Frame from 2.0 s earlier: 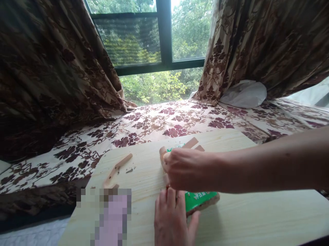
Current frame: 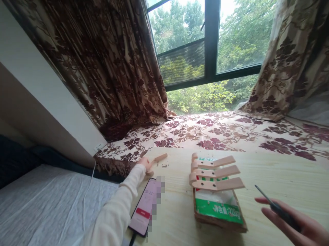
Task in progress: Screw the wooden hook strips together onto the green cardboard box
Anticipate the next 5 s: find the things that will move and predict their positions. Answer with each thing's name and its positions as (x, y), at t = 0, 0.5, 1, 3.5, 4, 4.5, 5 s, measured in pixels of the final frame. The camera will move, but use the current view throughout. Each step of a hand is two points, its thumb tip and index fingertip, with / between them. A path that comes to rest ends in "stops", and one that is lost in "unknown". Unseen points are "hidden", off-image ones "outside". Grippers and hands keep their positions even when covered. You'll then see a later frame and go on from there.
wooden hook strip: (156, 161) (198, 212) (229, 236) (220, 202) (228, 216) (220, 202) (221, 205)
black-handled screwdriver: (278, 208) (260, 224) outside outside outside (291, 240) (270, 231)
left hand: (156, 160)/(154, 160) (186, 210)/(182, 218) (217, 239)/outside (198, 215)/(196, 206) unknown
right hand: (264, 210)/(257, 201) (247, 225)/(237, 212) (251, 231)/(248, 229) (246, 210)/(244, 215) (257, 227)/(254, 225) (247, 210)/(244, 216) (242, 206)/(241, 212)

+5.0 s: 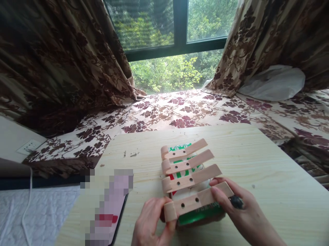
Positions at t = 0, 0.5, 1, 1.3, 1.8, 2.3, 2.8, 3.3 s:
wooden hook strip: (196, 200) (197, 200) (196, 202) (196, 202) (196, 201) (206, 196) stops
black-handled screwdriver: (237, 202) (238, 201) (237, 200) (235, 199) (233, 198) (229, 195) stops
left hand: (172, 214)/(172, 204) (173, 213)/(172, 203) (117, 178)/(117, 175) (125, 152)/(120, 150) (132, 149)/(126, 148) (195, 201)/(202, 210) (197, 195)/(198, 205) (196, 195)/(200, 205)

